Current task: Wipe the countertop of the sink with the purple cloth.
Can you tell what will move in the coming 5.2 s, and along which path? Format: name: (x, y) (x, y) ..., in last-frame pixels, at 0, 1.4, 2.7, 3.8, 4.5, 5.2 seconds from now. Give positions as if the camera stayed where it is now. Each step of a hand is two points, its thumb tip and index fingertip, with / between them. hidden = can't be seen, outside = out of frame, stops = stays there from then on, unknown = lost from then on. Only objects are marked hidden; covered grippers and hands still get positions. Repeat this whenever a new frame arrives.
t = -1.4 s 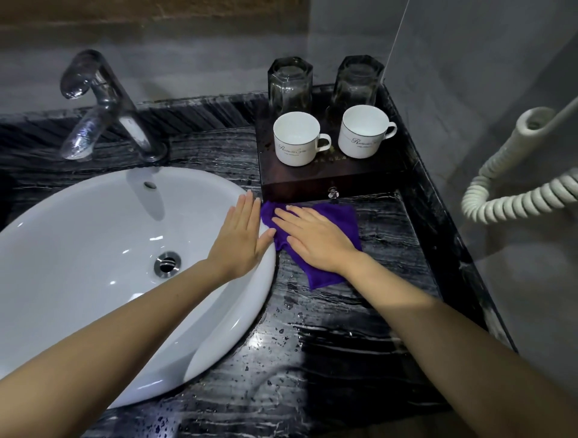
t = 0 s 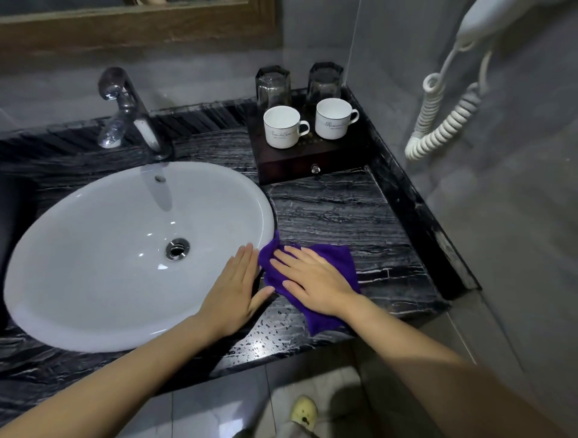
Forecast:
purple cloth: (310, 280) (358, 288) (214, 348) (203, 329) (152, 365) (74, 374)
left hand: (272, 289)/(255, 247) (271, 303)/(256, 264) (193, 339)/(193, 295) (122, 340)/(126, 304) (74, 336)/(86, 303) outside
right hand: (284, 277)/(272, 255) (342, 286)/(351, 258) (191, 363)/(219, 315) (214, 350)/(208, 317) (141, 394)/(144, 356) (56, 400)/(69, 364)

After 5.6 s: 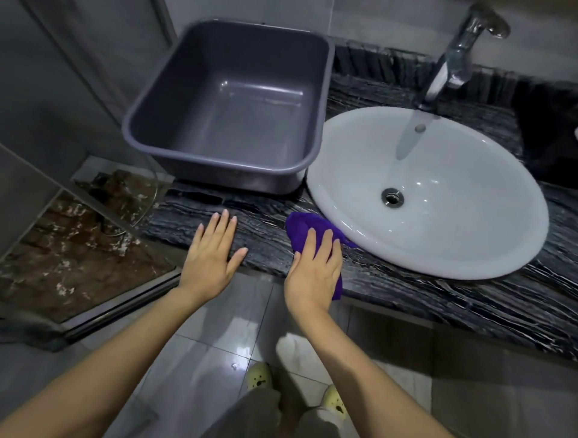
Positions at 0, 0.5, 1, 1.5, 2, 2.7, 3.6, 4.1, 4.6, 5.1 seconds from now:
purple cloth: (315, 246) (257, 230) (246, 236) (282, 240) (329, 250) (392, 282) (256, 252) (253, 245) (255, 227) (253, 246)
left hand: (246, 246)/(231, 220) (219, 227)/(214, 200) (235, 241)/(234, 208) (276, 224)/(278, 223) (255, 248)/(243, 218) (257, 250)/(244, 220) (236, 225)/(232, 204) (249, 224)/(252, 226) (228, 225)/(237, 213) (242, 243)/(242, 227)
right hand: (298, 259)/(313, 236) (243, 238)/(254, 210) (255, 234)/(256, 214) (293, 252)/(295, 211) (321, 263)/(315, 244) (378, 288)/(375, 267) (267, 247)/(268, 220) (279, 248)/(274, 230) (282, 206)/(284, 216) (251, 210)/(252, 211)

